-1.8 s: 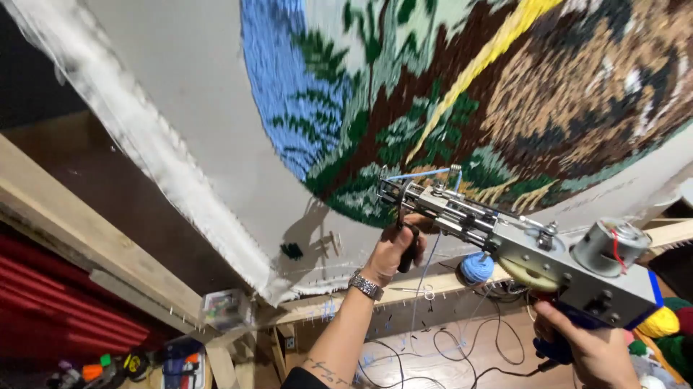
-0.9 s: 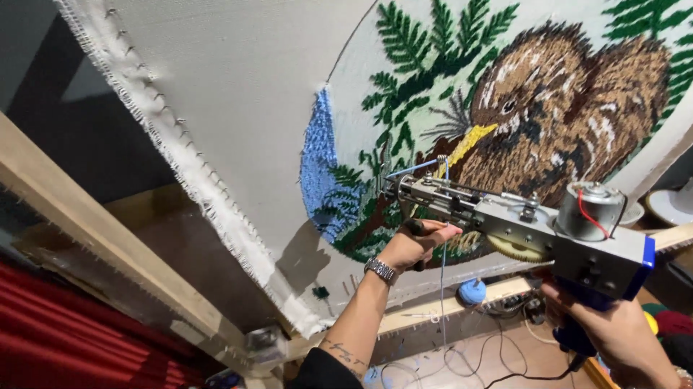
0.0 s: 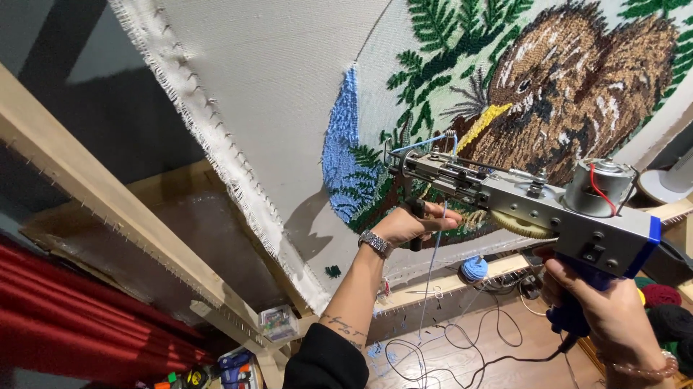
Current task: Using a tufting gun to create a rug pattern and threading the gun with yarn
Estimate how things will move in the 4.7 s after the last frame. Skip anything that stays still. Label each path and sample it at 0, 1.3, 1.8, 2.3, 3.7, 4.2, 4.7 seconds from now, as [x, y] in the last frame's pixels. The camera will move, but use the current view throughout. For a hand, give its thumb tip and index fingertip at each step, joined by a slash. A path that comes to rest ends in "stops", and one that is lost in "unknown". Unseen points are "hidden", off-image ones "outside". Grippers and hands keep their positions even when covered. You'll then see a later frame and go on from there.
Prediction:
metal tufting gun: [531, 207] [476, 211] [446, 205] [424, 206] [423, 200] [425, 195] [424, 193]
left hand: [456, 224]/[458, 221] [416, 201]/[416, 204] [397, 191]/[382, 196] [385, 185]/[378, 189] [382, 181]/[373, 179] [375, 170]/[365, 169] [383, 171]/[365, 175]
right hand: [549, 261]/[549, 268] [476, 266]/[478, 249] [438, 262]/[442, 257] [423, 259]/[436, 231] [432, 264]/[431, 238] [472, 238]/[427, 230] [427, 245]/[435, 229]

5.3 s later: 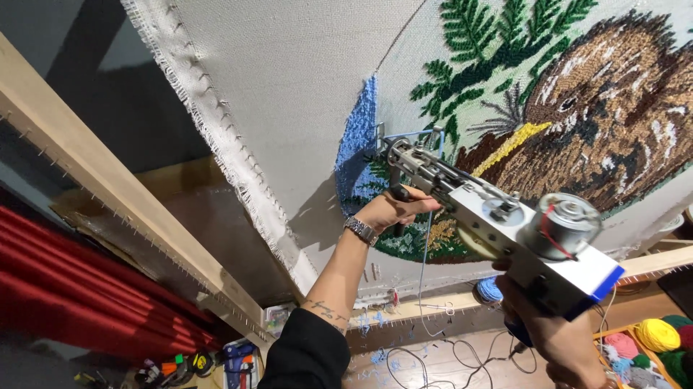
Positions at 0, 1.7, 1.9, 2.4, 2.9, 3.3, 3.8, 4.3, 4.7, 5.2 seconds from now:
metal tufting gun: [500, 225] [448, 207] [452, 206] [452, 208] [452, 199] [450, 189] [457, 179] [468, 173] [488, 175] [581, 201]
left hand: [435, 204]/[440, 207] [398, 181]/[394, 184] [400, 179]/[400, 175] [404, 176]/[388, 177] [403, 172]/[391, 166] [394, 175]/[391, 155] [408, 152]/[397, 146] [382, 135]/[394, 130] [409, 140]/[410, 142] [421, 154]/[429, 128]
right hand: [501, 281]/[500, 267] [445, 273]/[437, 261] [431, 262]/[444, 258] [423, 274]/[432, 264] [426, 266]/[430, 256] [430, 245]/[437, 269] [433, 241]/[443, 251] [443, 229]/[455, 251] [461, 232]/[460, 229] [629, 303]/[573, 264]

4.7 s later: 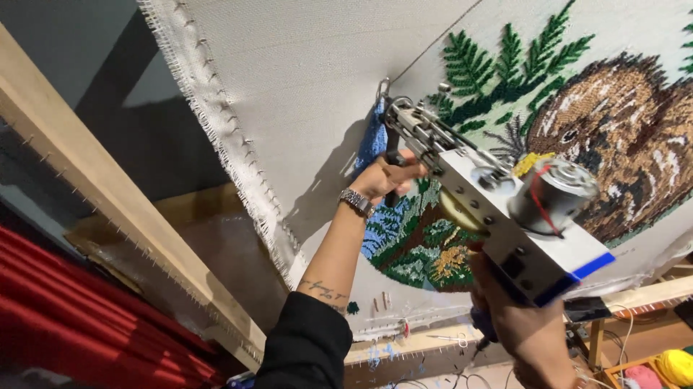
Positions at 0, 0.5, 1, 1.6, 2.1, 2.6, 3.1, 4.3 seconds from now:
metal tufting gun: [498, 203] [592, 228] [661, 258] [678, 281] [674, 293] [670, 304] [629, 341] outside
left hand: [419, 169]/[419, 172] [432, 183]/[439, 158] [386, 124]/[380, 113] [391, 205]/[368, 166] [385, 171]/[382, 168] [398, 191]/[389, 193] [493, 292]/[499, 289] outside
right hand: [476, 259]/[474, 256] [650, 331]/[589, 291] outside/[661, 346] outside unknown

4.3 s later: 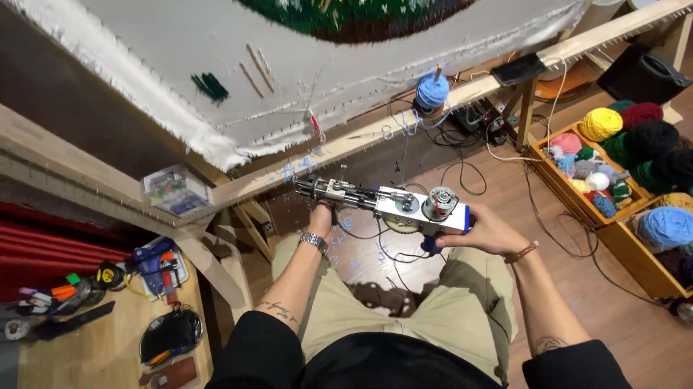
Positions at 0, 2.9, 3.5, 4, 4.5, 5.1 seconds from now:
metal tufting gun: [395, 207] [368, 247] stops
light blue yarn ball: [432, 91] [495, 65] [599, 40] [499, 56] outside outside
wooden yarn holder with spindle: [428, 108] [474, 69] [563, 30] [450, 59] outside outside
right hand: [437, 245]/[436, 216] [519, 57]/[517, 58] [665, 62]/[650, 61] [564, 44]/[547, 45] [441, 166]/[449, 172] [529, 174]/[533, 194]

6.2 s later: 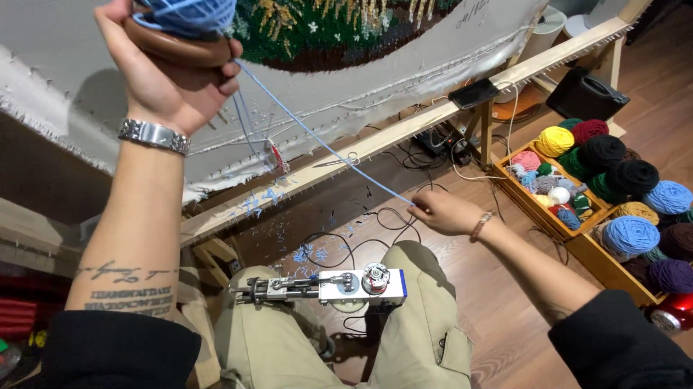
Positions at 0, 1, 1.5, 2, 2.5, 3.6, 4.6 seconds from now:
light blue yarn ball: [186, 11] [287, 59] [379, 49] [442, 32] [413, 44] [420, 142] [399, 152]
wooden yarn holder with spindle: [182, 45] [260, 103] [345, 83] [413, 49] [391, 87] [392, 149] [373, 137]
left hand: [119, 9]/[225, 24] [238, 61]/[298, 93] [352, 61]/[365, 97] [393, 14]/[425, 65] [384, 55]/[405, 83] [408, 129]/[387, 133] [383, 125]/[383, 126]
right hand: [405, 208]/[416, 220] [502, 327]/[495, 341] [442, 234]/[445, 225] [454, 142]/[449, 150] [600, 125]/[602, 146] [493, 214]/[488, 224] [517, 226]/[528, 224]

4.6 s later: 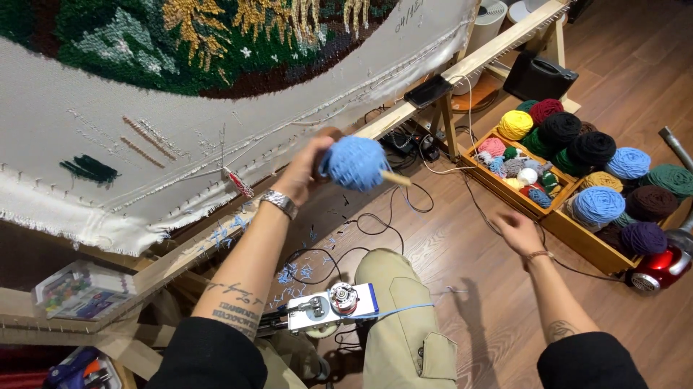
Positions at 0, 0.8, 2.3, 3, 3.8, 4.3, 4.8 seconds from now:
light blue yarn ball: [354, 163] [404, 216] [381, 174] [364, 177] [363, 179] [355, 173] [353, 159]
wooden yarn holder with spindle: [325, 153] [330, 149] [199, 247] [165, 268] [160, 261] stops
left hand: [332, 140]/[336, 139] [322, 125]/[327, 136] [190, 249]/[192, 250] [166, 278]/[166, 283] [182, 241]/[193, 237] [235, 219]/[264, 209] [330, 166]/[322, 152]
right hand: [485, 217]/[496, 212] [409, 221]/[388, 185] [396, 152]/[374, 166] [368, 156]/[361, 163] [370, 157]/[358, 170] [366, 152]/[350, 165] [375, 121]/[346, 162]

